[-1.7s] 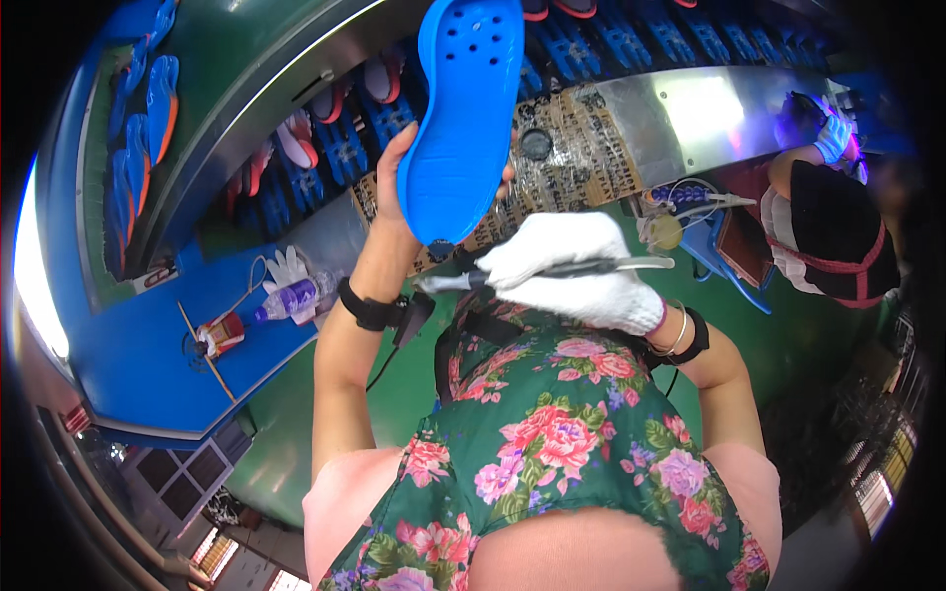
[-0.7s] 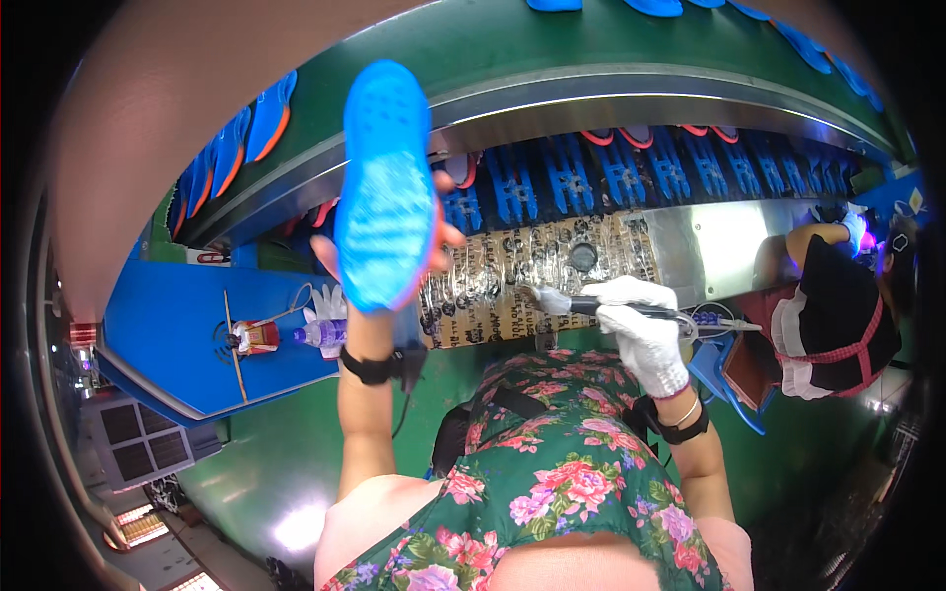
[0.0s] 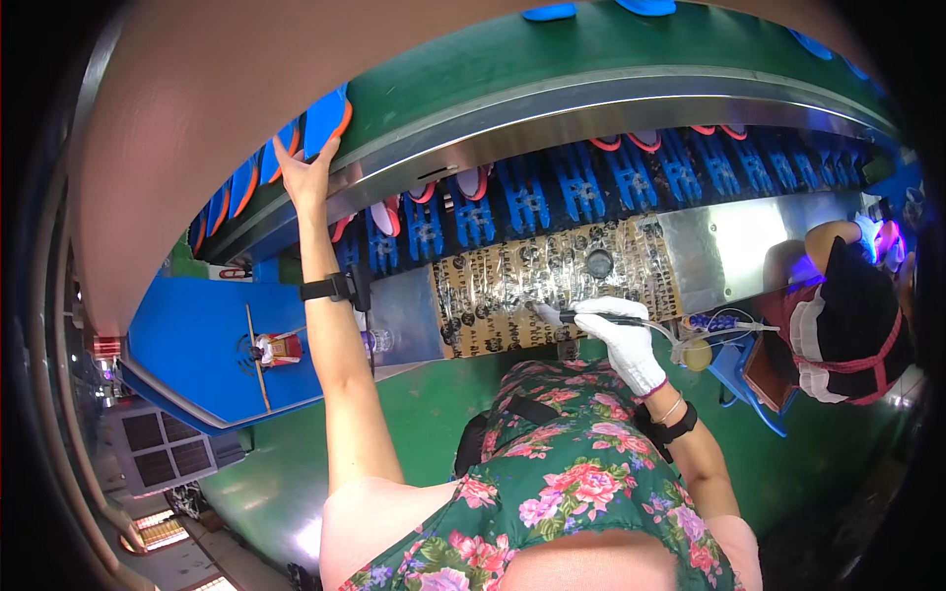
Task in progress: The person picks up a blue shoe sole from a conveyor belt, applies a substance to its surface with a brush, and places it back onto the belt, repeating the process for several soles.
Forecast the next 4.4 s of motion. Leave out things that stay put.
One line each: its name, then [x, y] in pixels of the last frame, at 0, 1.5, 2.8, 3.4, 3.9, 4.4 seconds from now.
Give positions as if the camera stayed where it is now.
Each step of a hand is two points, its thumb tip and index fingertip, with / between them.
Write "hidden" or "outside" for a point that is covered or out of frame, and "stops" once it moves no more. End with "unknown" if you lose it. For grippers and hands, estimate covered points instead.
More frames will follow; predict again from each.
black-handled glue brush: [573, 318] [616, 289] [544, 282] [554, 282] [542, 337] [571, 315]
blue shoe sole: [548, 13] [511, 225] [568, 265] [537, 266] [547, 256] [548, 245]
left hand: [332, 139]/[271, 138] [483, 260]/[503, 216] [478, 261]/[552, 227] [447, 251]/[515, 227] [460, 234]/[554, 252] [447, 222]/[545, 213]
right hand: [584, 320]/[581, 308] [633, 306]/[633, 286] [564, 321]/[553, 301] [567, 326]/[562, 307] [562, 366]/[558, 352] [582, 358]/[575, 339]

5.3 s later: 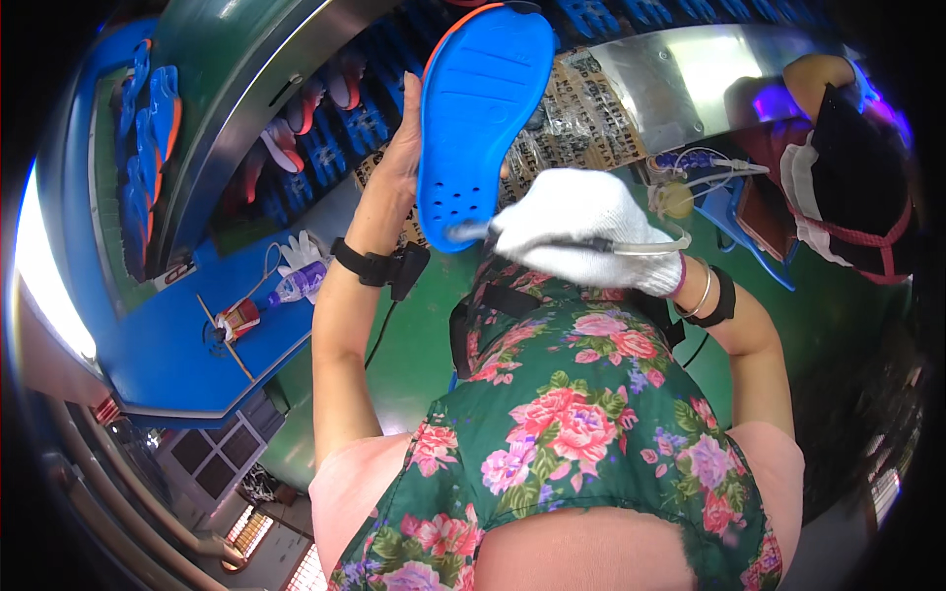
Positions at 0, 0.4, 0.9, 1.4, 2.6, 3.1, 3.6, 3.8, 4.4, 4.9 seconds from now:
black-handled glue brush: [495, 233] [541, 133] [544, 169] [487, 109] [472, 174] [485, 190] [485, 259] [488, 256] [498, 292] [513, 274]
blue shoe sole: [473, 126] [496, 146] [503, 139] [478, 151] [431, 120] [422, 117] [423, 127] [433, 117] [494, 125] [513, 129]
left hand: [388, 78]/[497, 90] [453, 127]/[499, 113] [428, 158]/[500, 125] [428, 172]/[494, 131] [386, 162]/[474, 95] [374, 151]/[469, 89] [365, 154]/[478, 106] [375, 146]/[487, 108] [406, 124]/[522, 113] [441, 121]/[527, 124]
right hand: [525, 262]/[513, 256] [571, 155]/[562, 131] [573, 196]/[567, 175] [541, 163]/[518, 139] [512, 204]/[500, 179] [518, 231]/[505, 221] [517, 269]/[508, 259] [519, 289]/[503, 284] [532, 311]/[516, 305] [543, 294]/[537, 285]

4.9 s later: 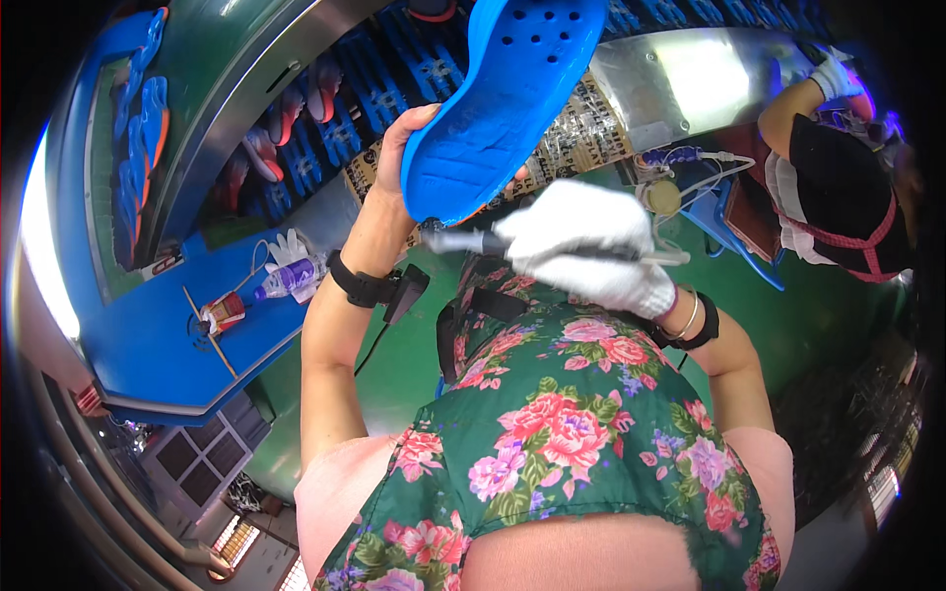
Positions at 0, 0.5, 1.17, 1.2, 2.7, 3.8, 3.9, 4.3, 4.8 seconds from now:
black-handled glue brush: [494, 244] [504, 231] [477, 237] [475, 245] [539, 162] [558, 161] [569, 166] [609, 169] [585, 89]
blue shoe sole: [495, 103] [476, 97] [456, 100] [451, 97] [181, 109] [164, 80] stops
blue shoe sole: hidden hidden hidden hidden hidden outside outside [319, 7] [491, 108]
left hand: [427, 102]/[510, 106] [410, 98]/[512, 99] [406, 114]/[495, 103] [399, 112]/[492, 98] [170, 145]/[205, 96] outside outside [331, 67]/[286, 42] [459, 110]/[509, 80]
right hand: [525, 265]/[518, 253] [530, 238]/[523, 223] [516, 255]/[501, 246] [512, 270]/[502, 259] [558, 163]/[551, 147] [574, 171]/[570, 155] [586, 173]/[582, 157] [629, 175]/[621, 157] [622, 119]/[616, 86]

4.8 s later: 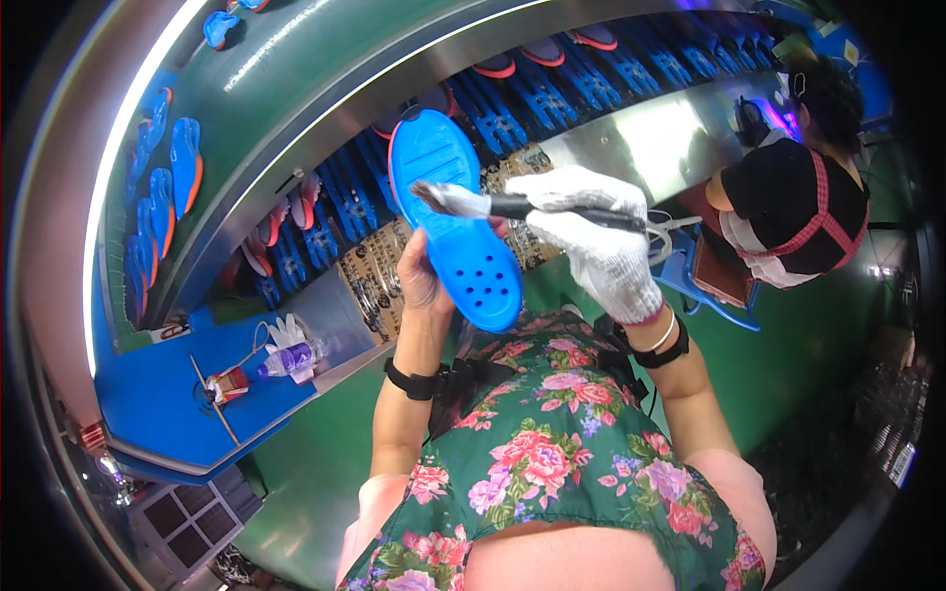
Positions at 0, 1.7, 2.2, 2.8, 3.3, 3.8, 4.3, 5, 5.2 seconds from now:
black-handled glue brush: [506, 207] [412, 215] [398, 283] [426, 265] [453, 307] [469, 291] [502, 228] [472, 195] [460, 156]
blue shoe sole: [451, 219] [414, 227] [378, 219] [374, 211] [413, 199] [459, 211] [480, 229] [456, 222] [466, 226]
left hand: [423, 225]/[466, 190] [343, 235]/[406, 186] [320, 232]/[418, 206] [307, 227]/[399, 192] [339, 188]/[436, 171] [398, 165]/[481, 191] [458, 227]/[489, 220] [414, 238]/[472, 207] [432, 244]/[481, 215]
right hand: [535, 226]/[529, 200] [442, 261]/[422, 241] [427, 306]/[408, 294] [448, 307]/[434, 294] [478, 342]/[460, 327] [492, 319]/[484, 313] [524, 241]/[517, 225] [502, 233]/[492, 211] [488, 220]/[465, 193]

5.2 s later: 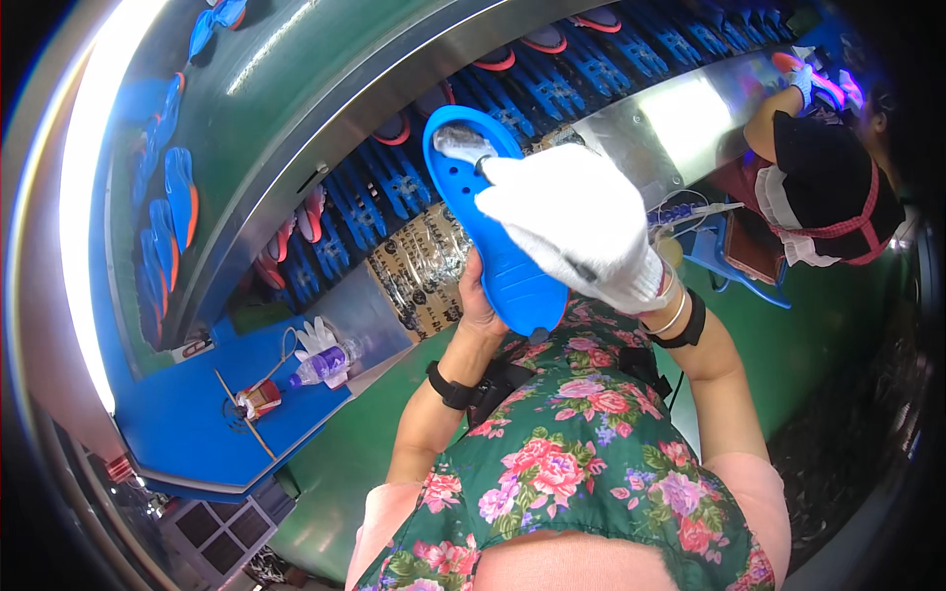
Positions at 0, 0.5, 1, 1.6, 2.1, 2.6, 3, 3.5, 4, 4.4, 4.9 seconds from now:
black-handled glue brush: [485, 160] [464, 210] [467, 224] [478, 288] [495, 283] [524, 301] [533, 277] [564, 150] [505, 288] [559, 233] [521, 256]
blue shoe sole: [492, 225] [454, 191] [415, 174] [414, 186] [467, 173] [524, 178] [508, 164] [518, 201] [463, 171] [339, 139] [241, 97]
left hand: [458, 248]/[507, 211] [423, 222]/[490, 182] [382, 201]/[456, 149] [366, 207]/[446, 155] [400, 196]/[497, 162] [462, 189]/[531, 184] [450, 177]/[524, 168] [471, 206]/[541, 202] [413, 192]/[503, 172] [265, 201]/[369, 103] [221, 144]/[261, 80]
right hand: [522, 230]/[495, 204] [500, 254]/[483, 234] [497, 255]/[484, 230] [505, 297]/[497, 286] [521, 313]/[513, 303] [554, 334]/[537, 330] [555, 288]/[550, 275] [585, 174]/[580, 158] [537, 303]/[526, 288] [585, 237]/[573, 220] [541, 253]/[531, 240]

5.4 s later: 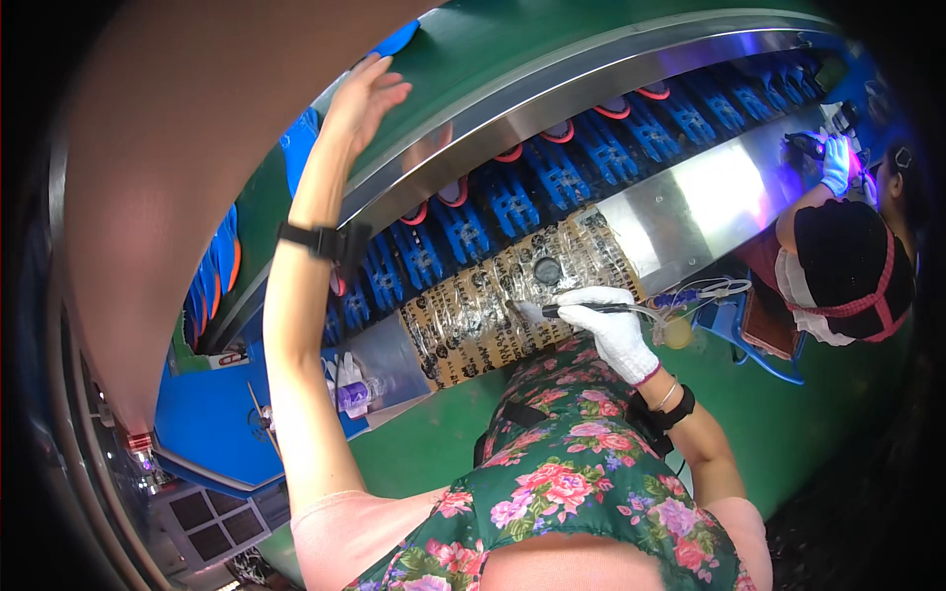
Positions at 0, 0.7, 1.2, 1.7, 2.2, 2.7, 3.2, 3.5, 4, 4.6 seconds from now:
black-handled glue brush: [551, 312] [570, 314] [542, 280] [510, 227] [522, 229] [512, 270] [512, 314] [503, 346] [513, 335] [505, 362]
blue shoe sole: [396, 38] [365, 160] [452, 252] [509, 280] [520, 289] [501, 267] [481, 274] [470, 269] [464, 263] [497, 267]
left hand: [387, 58]/[382, 59] [334, 209]/[325, 202] [456, 276]/[473, 238] [448, 270]/[519, 232] [452, 278]/[512, 243] [441, 267]/[493, 238] [419, 270]/[496, 247] [411, 270]/[506, 260] [396, 267]/[483, 253] [428, 233]/[525, 248]
right hand: [566, 313]/[562, 301] [584, 317]/[579, 303] [570, 293]/[564, 272] [544, 267]/[532, 239] [544, 290]/[530, 260] [529, 315]/[514, 300] [539, 332]/[530, 316] [528, 360]/[518, 348] [530, 375]/[513, 364] [532, 386]/[519, 378]

